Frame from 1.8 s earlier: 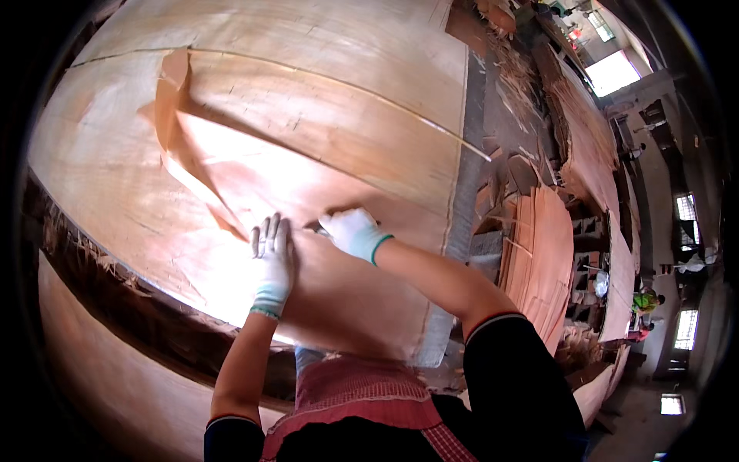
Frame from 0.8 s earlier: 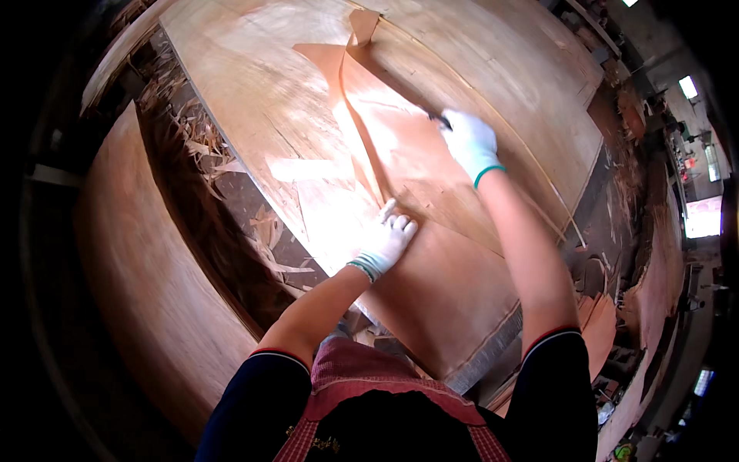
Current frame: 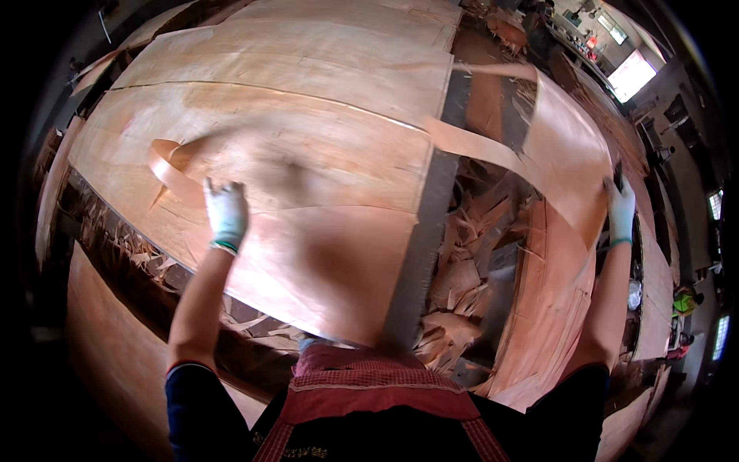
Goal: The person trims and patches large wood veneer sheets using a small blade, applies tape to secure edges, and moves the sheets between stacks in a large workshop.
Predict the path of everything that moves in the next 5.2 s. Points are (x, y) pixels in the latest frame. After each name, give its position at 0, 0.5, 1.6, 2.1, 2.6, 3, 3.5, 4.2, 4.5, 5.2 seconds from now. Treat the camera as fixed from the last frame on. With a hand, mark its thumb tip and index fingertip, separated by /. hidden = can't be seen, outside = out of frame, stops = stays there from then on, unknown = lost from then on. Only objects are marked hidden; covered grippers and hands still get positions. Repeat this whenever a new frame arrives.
small dark-handled blade: (618, 176) (627, 214) (512, 56) (458, 60) (451, 92) (461, 92) (407, 70) (441, 79) (361, 62) (440, 93)
pointed pink veneer offcut: (562, 150) (578, 208) (493, 42) (414, 56) (382, 88) (389, 90) (382, 85) (389, 88) stops
long narrow veneer strip: (176, 173) (578, 219) hidden hidden hidden hidden hidden hidden hidden hidden
left hand: (236, 193)/(238, 188) (592, 302)/(605, 292) (489, 47)/(488, 52) (391, 39)/(393, 41) (377, 76)/(368, 65) (398, 74)/(392, 64) (355, 64)/(352, 60) (365, 62)/(356, 57) (367, 63)/(348, 51) (395, 69)/(386, 62)
right hand: (608, 178)/(609, 178) (627, 218)/(629, 211) (510, 58)/(510, 46) (458, 67)/(456, 68) (449, 97)/(450, 97) (456, 93)/(458, 93) (408, 71)/(413, 72) (442, 79)/(438, 78) (366, 61)/(367, 61) (441, 95)/(445, 97)

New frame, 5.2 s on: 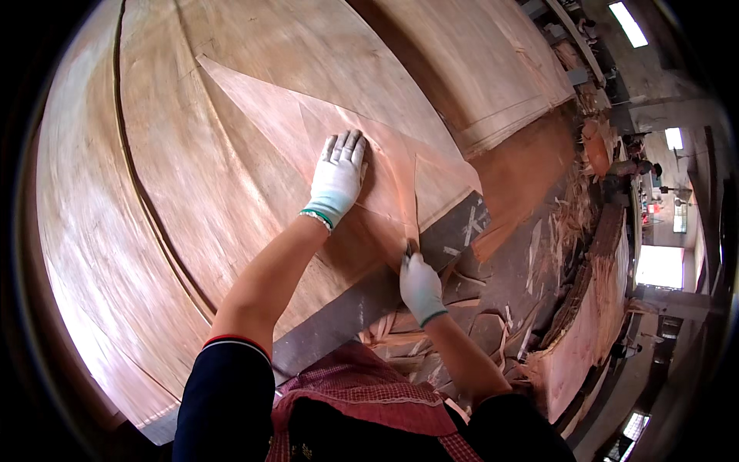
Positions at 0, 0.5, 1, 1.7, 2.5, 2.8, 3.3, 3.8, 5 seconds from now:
small dark-handled blade: (410, 249) (397, 128) (353, 226) (567, 342) (536, 269) (537, 238) (455, 219) (414, 202) (310, 143)
pointed pink veneer offcut: (369, 167) (369, 167) (275, 114) hidden hidden hidden hidden hidden hidden
white paper tape strip: hidden hidden hidden hidden (531, 280) (530, 240) (439, 237) (411, 218) (313, 152)
left hand: (365, 162)/(362, 138) (366, 166)/(360, 145) (361, 156)/(356, 145) (356, 385)/(357, 372) (458, 328)/(453, 317) (522, 269)/(513, 256) (420, 245)/(415, 245) (416, 231)/(401, 216) (323, 175)/(308, 153)
right hand: (404, 259)/(412, 260) (390, 147)/(402, 132) (369, 232)/(379, 215) (562, 339)/(561, 330) (532, 271)/(523, 276) (533, 248)/(528, 256) (452, 234)/(446, 229) (410, 214)/(415, 211) (313, 153)/(314, 147)

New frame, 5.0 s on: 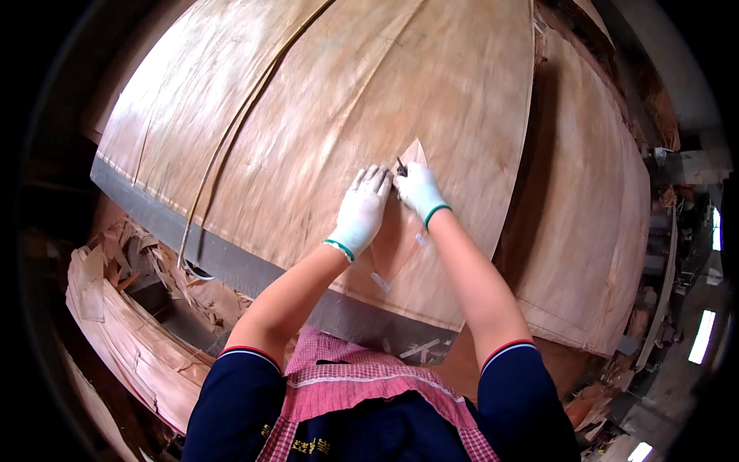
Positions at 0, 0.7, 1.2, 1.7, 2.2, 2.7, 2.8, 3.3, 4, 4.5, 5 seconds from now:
small dark-handled blade: (401, 169) (475, 167) (466, 326) (475, 319) (502, 327) (507, 341) stops
leaf-shaped veneer patch: (398, 214) (398, 214) (398, 214) (398, 214) (407, 210) (405, 182) (405, 191) (404, 189) (401, 190) (406, 191) (408, 192)
large tan veneer sheet: (323, 104) (323, 104) (323, 104) (323, 104) (335, 87) (332, 77) (335, 79) (329, 80) (327, 79) (331, 76) (334, 75)
white paper tape strip: (394, 176) hidden hidden hidden (549, 280) (553, 303) (558, 303) (557, 297) (557, 303) (556, 306) (565, 308)
left hand: (380, 195)/(389, 171) (414, 151)/(423, 133) (374, 167)/(386, 150) (364, 313)/(374, 297) (362, 268)/(377, 267) (374, 208)/(390, 196) (368, 221)/(388, 209) (371, 221)/(379, 215) (394, 231)/(394, 216) (395, 229)/(390, 202) (370, 239)/(375, 240)
right hand: (394, 177)/(400, 175) (467, 175)/(471, 177) (457, 326)/(458, 322) (459, 317)/(462, 319) (529, 282)/(523, 283) (533, 304)/(526, 309) (538, 303)/(530, 308) (537, 298)/(527, 299) (535, 304)/(526, 307) (535, 307)/(527, 307) (543, 308)/(535, 307)

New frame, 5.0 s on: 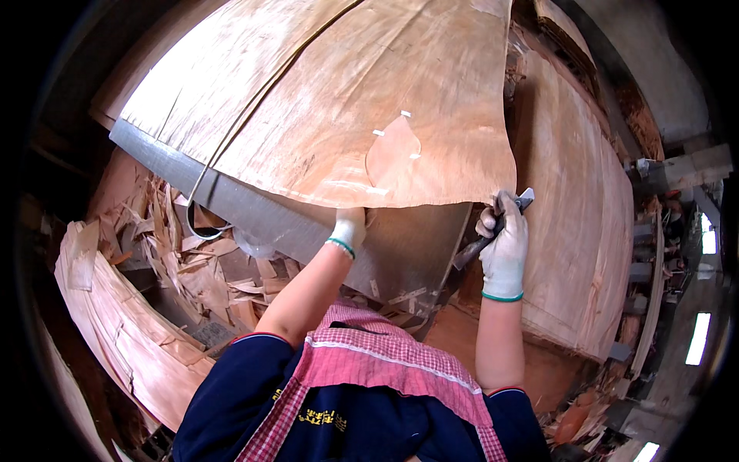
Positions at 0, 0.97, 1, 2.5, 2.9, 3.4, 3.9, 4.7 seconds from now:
small dark-handled blade: (486, 237) (486, 212) (486, 212) (377, 213) (283, 253) (229, 248) (245, 333) (284, 281)
leaf-shaped veneer patch: (393, 152) (395, 134) (396, 134) (391, 170) stops
large tan veneer sheet: (335, 75) (342, 60) (342, 60) (327, 76) stops
white paper tape strip: (527, 195) (533, 172) (533, 171) hidden hidden hidden hidden hidden
long white paper tape strip: hidden hidden hidden hidden hidden (221, 248) (225, 334) (255, 251)
left hand: (360, 191)/(364, 194) (368, 171)/(360, 168) (367, 172)/(360, 170) (215, 289)/(215, 287) (224, 227)/(225, 226) (212, 312)/(214, 307) (218, 325)/(228, 317) (216, 227)/(216, 229)
right hand: (507, 197)/(501, 199) (512, 167)/(506, 171) (512, 167)/(506, 171) (371, 210)/(369, 212) (271, 251)/(272, 261) (225, 246)/(220, 253) (240, 333)/(243, 327) (272, 271)/(280, 266)

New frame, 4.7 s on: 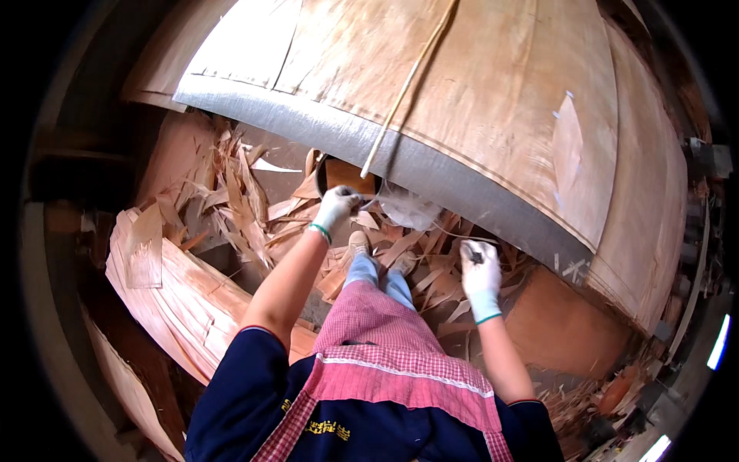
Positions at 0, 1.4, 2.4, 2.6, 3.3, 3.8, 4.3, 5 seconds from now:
small dark-handled blade: (475, 256) (308, 79) (330, 63) (308, 82) hidden hidden (160, 7) outside
long white paper tape strip: (427, 223) (277, 80) (325, 74) (304, 38) hidden (103, 40) (139, 23) outside
left hand: (358, 196)/(357, 198) (240, 95)/(236, 84) (309, 66)/(310, 47) (268, 49)/(274, 31) (127, 135)/(132, 130) (128, 56)/(134, 50) outside outside
right hand: (461, 247)/(465, 240) (297, 90)/(301, 94) (320, 70)/(327, 73) (303, 47)/(305, 52) unknown

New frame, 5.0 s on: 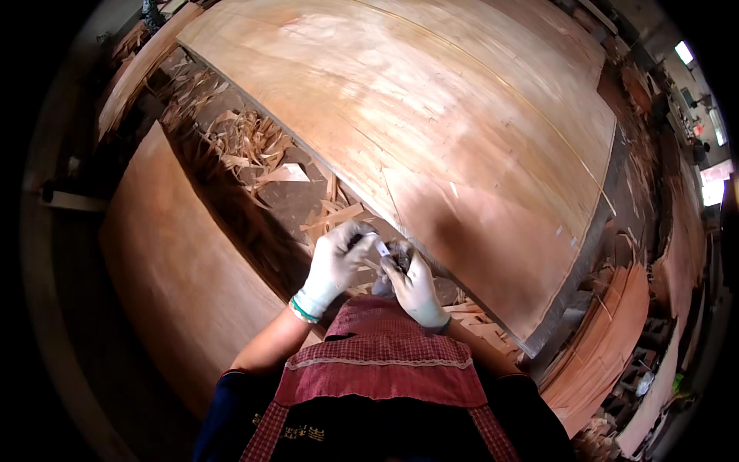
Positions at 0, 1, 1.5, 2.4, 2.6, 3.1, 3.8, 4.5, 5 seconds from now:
small dark-handled blade: (398, 259) (367, 242) (399, 244) (434, 226) (447, 235) (497, 241) (498, 238) (525, 244) (530, 238)
long white paper tape strip: (381, 247) (386, 187) (403, 210) (432, 204) (462, 197) (503, 208) (501, 211) (530, 213) (532, 202)
left hand: (375, 239)/(373, 239) (398, 164)/(405, 147) (378, 200)/(399, 184) (435, 196)/(435, 194) (476, 176)/(478, 170) (491, 203)/(505, 191) (497, 207)/(509, 198) (520, 205)/(532, 198) (515, 202)/(526, 189)
right hand: (386, 264)/(389, 251) (371, 220)/(372, 223) (400, 222)/(396, 227) (430, 218)/(433, 222) (450, 216)/(448, 219) (500, 218)/(498, 222) (498, 219)/(496, 223) (529, 224)/(525, 229) (532, 215)/(530, 218)

